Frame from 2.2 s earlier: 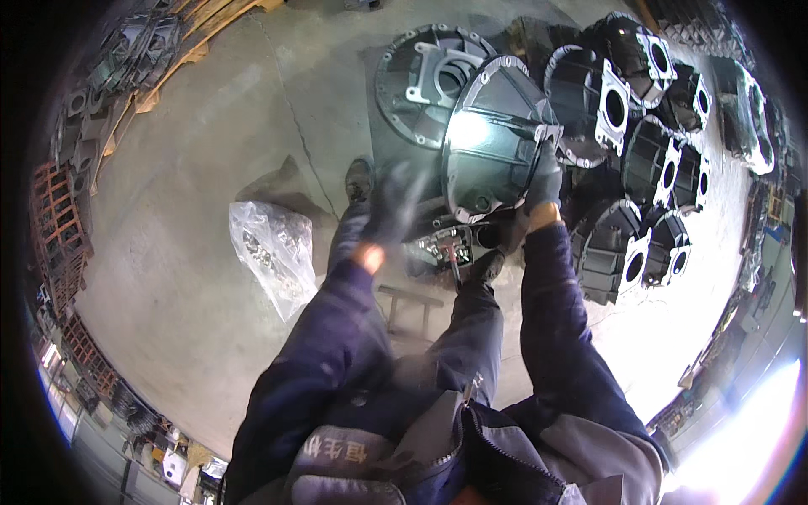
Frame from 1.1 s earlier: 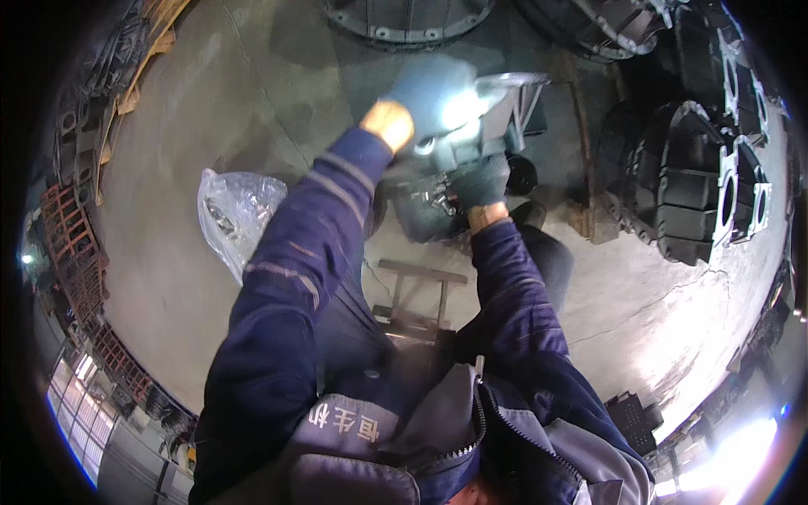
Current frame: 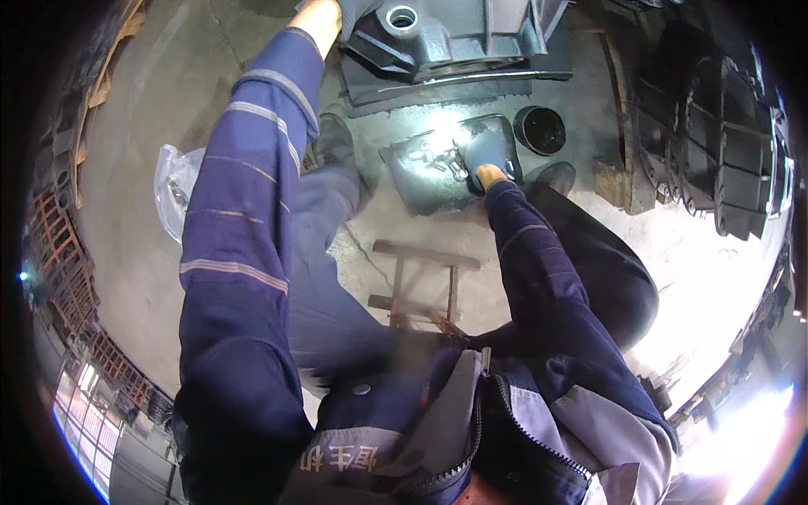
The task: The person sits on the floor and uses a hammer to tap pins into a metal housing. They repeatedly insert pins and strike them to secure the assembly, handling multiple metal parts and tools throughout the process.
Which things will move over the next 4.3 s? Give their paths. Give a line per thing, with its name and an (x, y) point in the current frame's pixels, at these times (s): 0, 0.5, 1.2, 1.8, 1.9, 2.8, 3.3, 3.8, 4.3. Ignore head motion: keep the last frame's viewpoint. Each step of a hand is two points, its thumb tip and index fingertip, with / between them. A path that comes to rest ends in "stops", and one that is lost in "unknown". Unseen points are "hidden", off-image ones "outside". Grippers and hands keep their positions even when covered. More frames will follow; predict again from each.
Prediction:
gray cast metal bell housing: (457, 30) (464, 14) (483, 18) (483, 18) (483, 18) (483, 18) (457, 33) (448, 36) (441, 27)
small brass-lined metal bushing: hidden hidden (557, 81) (547, 71) (555, 68) (550, 67) (563, 126) (540, 128) (531, 128)
left hand: outside outside (560, 108)/(574, 82) (542, 75)/(549, 54) (546, 79)/(553, 52) (493, 11)/(495, 2) outside outside outside
right hand: (457, 145)/(473, 145) (445, 134)/(452, 132) (556, 128)/(586, 75) (557, 117)/(573, 60) (561, 118)/(575, 58) (564, 107)/(579, 70) (560, 130)/(569, 122) (539, 129)/(547, 124) (528, 128)/(539, 129)

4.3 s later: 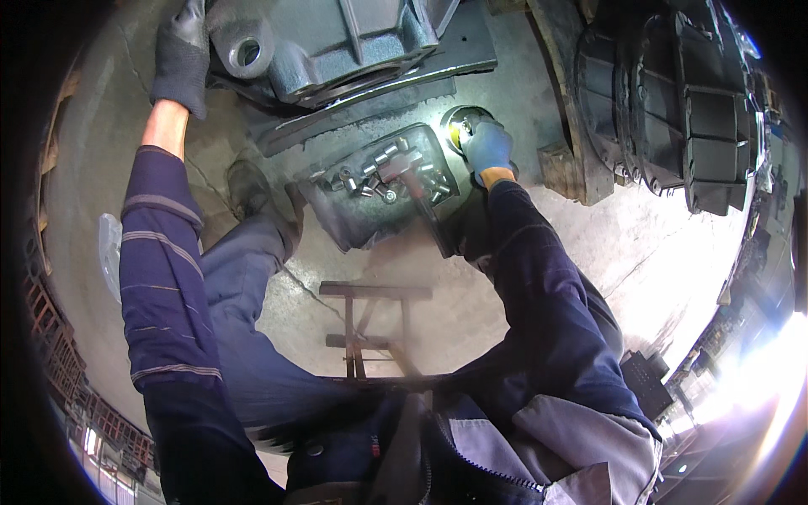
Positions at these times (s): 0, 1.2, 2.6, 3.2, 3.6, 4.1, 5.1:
gray cast metal bell housing: (331, 40) (306, 21) (280, 36) (286, 35) (317, 18) (329, 17) (317, 29)
red hammer with black grip: (419, 198) (419, 198) (419, 198) (419, 198) (415, 189) (421, 179) outside
small brass-lined metal bushing: (465, 129) (369, 29) (287, 21) (281, 28) (266, 39) stops
left hand: outside outside/(254, 6) outside outside outside/(250, 6) outside/(246, 11) outside/(257, 3)
right hand: (459, 130)/(472, 128) (394, 46)/(394, 9) (299, 49)/(308, 13) (291, 51)/(294, 13) (415, 182)/(434, 171) (417, 201)/(429, 203) (336, 145)/(384, 114)

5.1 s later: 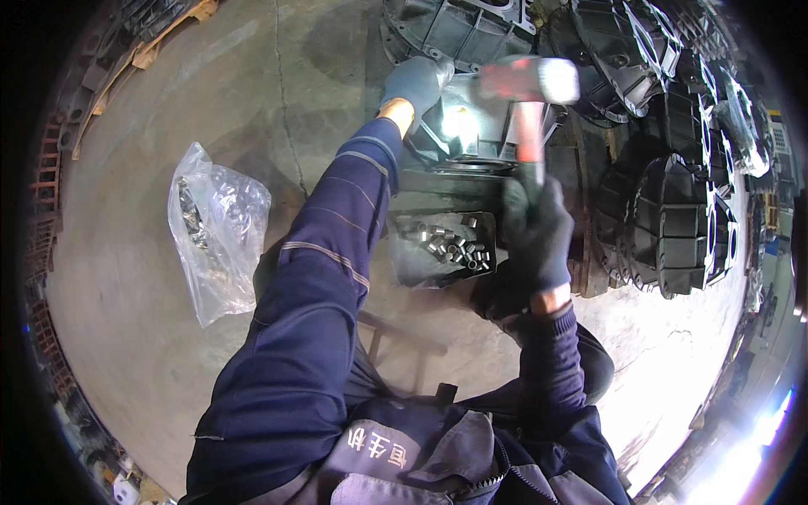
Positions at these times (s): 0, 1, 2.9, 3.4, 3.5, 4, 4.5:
red hammer with black grip: (530, 126) (491, 138) (429, 260) stops
round steel driver punch: hidden hidden (529, 203) (509, 107) (485, 108) (472, 106) (467, 114)
right hand: (508, 187)/(523, 184) (494, 187)/(513, 184) (509, 213)/(510, 210) (488, 116)/(491, 107) (479, 120)/(489, 104) (472, 117)/(475, 92) (419, 296)/(420, 305)

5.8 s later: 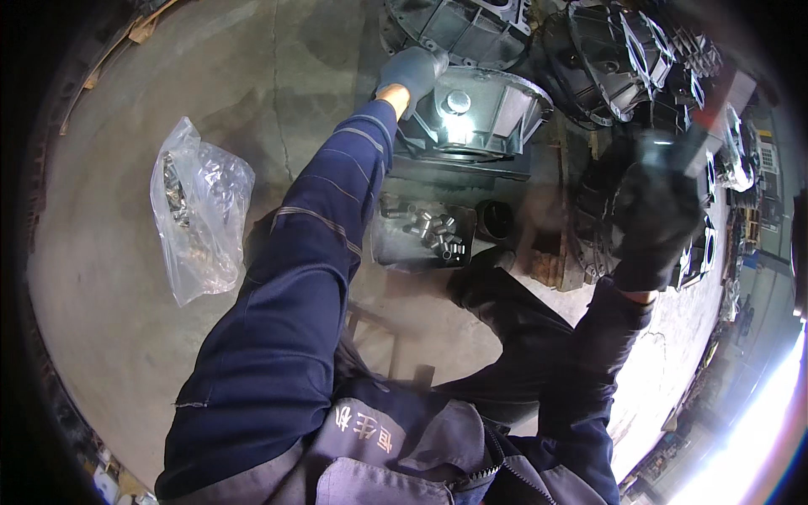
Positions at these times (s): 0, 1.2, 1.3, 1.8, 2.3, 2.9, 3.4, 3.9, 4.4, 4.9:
red hammer with black grip: (713, 120) (623, 130) (500, 130) (491, 127) (562, 116) (495, 127) (529, 126) (651, 141) (769, 165) (752, 124)
right hand: (639, 159)/(636, 165) (546, 157)/(547, 140) (511, 188)/(521, 185) (511, 177)/(522, 179) (535, 154)/(552, 158) (512, 180)/(523, 179) (514, 171)/(526, 171) (567, 168)/(582, 159) (669, 137)/(654, 113) (675, 124)/(666, 112)

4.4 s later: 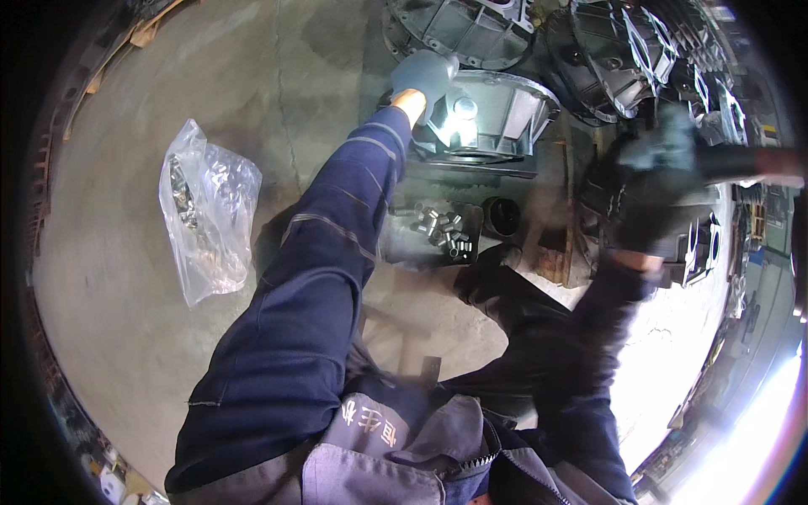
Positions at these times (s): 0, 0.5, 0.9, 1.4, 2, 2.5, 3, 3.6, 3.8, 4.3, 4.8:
red hammer with black grip: (770, 164) (754, 122) (567, 88) (502, 167) (430, 240) (420, 244) stops
left hand: (454, 56)/(436, 70) (449, 57)/(436, 71) (454, 56)/(436, 70) (452, 61)/(436, 72) (457, 31)/(435, 42) (435, 45)/(424, 51) (415, 65)/(405, 73) (416, 66)/(398, 77) (417, 67)/(398, 80) (404, 71)/(393, 85) (487, 42)/(452, 52)
right hand: (672, 136)/(657, 112) (677, 122)/(669, 110) (568, 161)/(575, 156) (488, 213)/(487, 212) (414, 255)/(414, 260) (455, 127)/(477, 107) (481, 175)/(494, 169) (454, 207)/(462, 201) (450, 210)/(458, 204) (451, 172)/(455, 166) (509, 154)/(486, 144)

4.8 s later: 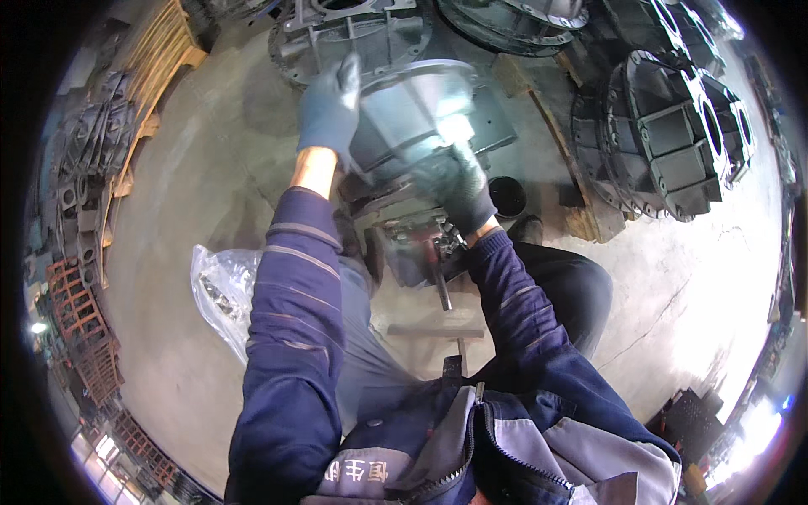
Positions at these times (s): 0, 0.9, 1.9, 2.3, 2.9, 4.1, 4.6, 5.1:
gray cast metal bell housing: (407, 122) (427, 139) (410, 156) (422, 130) (387, 157) stops
left hand: (358, 61)/(349, 82) (359, 81)/(354, 110) (358, 70)/(334, 86) (367, 70)/(340, 85) (471, 161)/(495, 131) (491, 165)/(496, 121) (499, 174)/(514, 120) (490, 167)/(501, 139)
right hand: (460, 147)/(434, 148) (495, 151)/(453, 149) (482, 231)/(487, 231) (469, 229)/(476, 229) (502, 172)/(505, 163) (507, 174)/(509, 144) (501, 179)/(507, 147) (503, 180)/(514, 145)

